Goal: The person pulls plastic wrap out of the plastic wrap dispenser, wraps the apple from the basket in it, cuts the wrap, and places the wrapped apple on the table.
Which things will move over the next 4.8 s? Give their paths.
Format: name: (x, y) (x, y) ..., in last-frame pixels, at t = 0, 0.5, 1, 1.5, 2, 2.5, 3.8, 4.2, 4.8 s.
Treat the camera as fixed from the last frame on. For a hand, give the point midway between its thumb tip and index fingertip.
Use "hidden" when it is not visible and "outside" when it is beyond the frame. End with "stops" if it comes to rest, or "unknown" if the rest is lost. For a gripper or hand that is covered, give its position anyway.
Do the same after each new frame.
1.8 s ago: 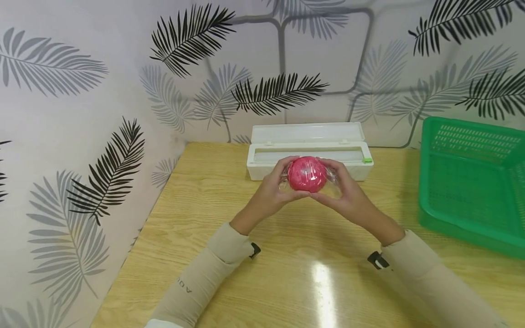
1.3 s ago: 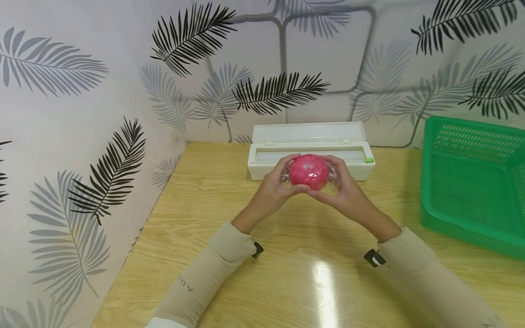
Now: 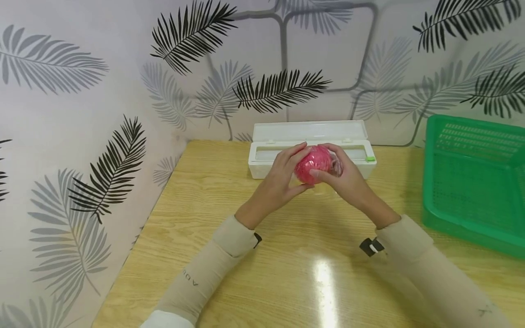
left hand: (309, 168) (306, 165) (303, 162) (303, 160) (304, 157) (306, 153) (312, 164) stops

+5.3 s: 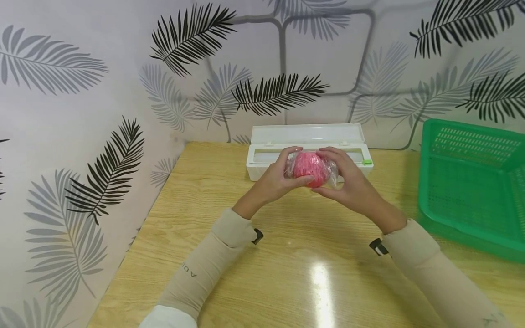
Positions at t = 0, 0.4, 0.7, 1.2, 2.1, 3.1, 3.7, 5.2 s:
red apple: (310, 169) (312, 169) (313, 167) (313, 164) (312, 168) (307, 167) (309, 167) (314, 158)
clear plastic wrap: (314, 169) (317, 169) (318, 167) (322, 164) (321, 165) (311, 167) (311, 167) (319, 158)
right hand: (313, 172) (315, 171) (316, 169) (315, 164) (316, 161) (318, 172) (312, 173) (312, 157)

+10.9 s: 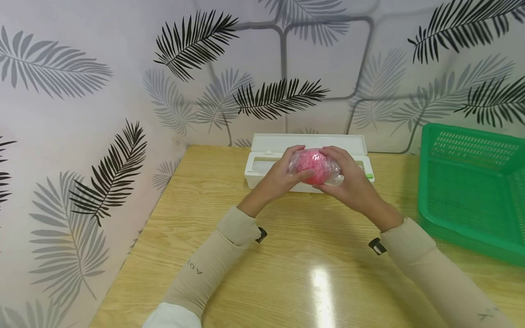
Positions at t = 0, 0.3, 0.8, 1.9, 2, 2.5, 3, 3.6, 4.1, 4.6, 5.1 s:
red apple: (313, 168) (314, 166) (316, 161) (315, 164) (315, 164) (312, 162) (315, 169) (313, 167) (313, 163) (315, 176) (315, 195)
clear plastic wrap: (315, 167) (317, 166) (325, 162) (323, 165) (322, 166) (317, 164) (321, 169) (318, 170) (313, 175) (319, 201) (321, 213)
left hand: (308, 160) (309, 163) (313, 166) (311, 166) (311, 166) (309, 164) (310, 170) (309, 167) (309, 165) (310, 176) (312, 195)
right hand: (314, 169) (316, 167) (319, 163) (323, 155) (323, 154) (322, 160) (323, 166) (323, 162) (323, 160) (324, 173) (325, 192)

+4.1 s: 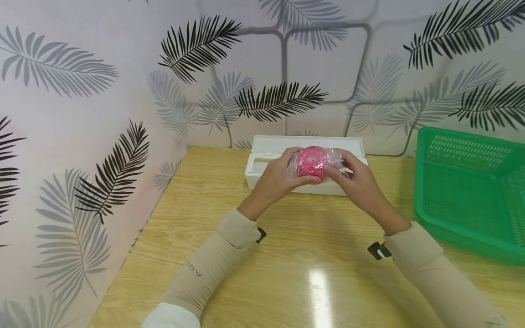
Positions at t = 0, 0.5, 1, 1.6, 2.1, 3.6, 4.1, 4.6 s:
red apple: (313, 163) (314, 175) (314, 195) (312, 203) (311, 204) (315, 207) stops
clear plastic wrap: (315, 163) (317, 176) (318, 195) (317, 200) (315, 201) (337, 204) stops
left hand: (308, 165) (310, 176) (311, 195) (313, 199) (312, 202) (348, 175) (360, 177) (360, 180)
right hand: (322, 160) (323, 172) (323, 192) (319, 199) (318, 202) (354, 170) (356, 173) (355, 178)

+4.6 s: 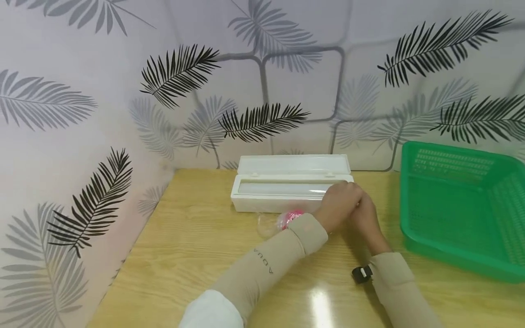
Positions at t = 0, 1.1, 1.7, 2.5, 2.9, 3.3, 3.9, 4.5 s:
left hand: (347, 196) (341, 193) (343, 193) (327, 190) (323, 190) (309, 190) (294, 190) (289, 194)

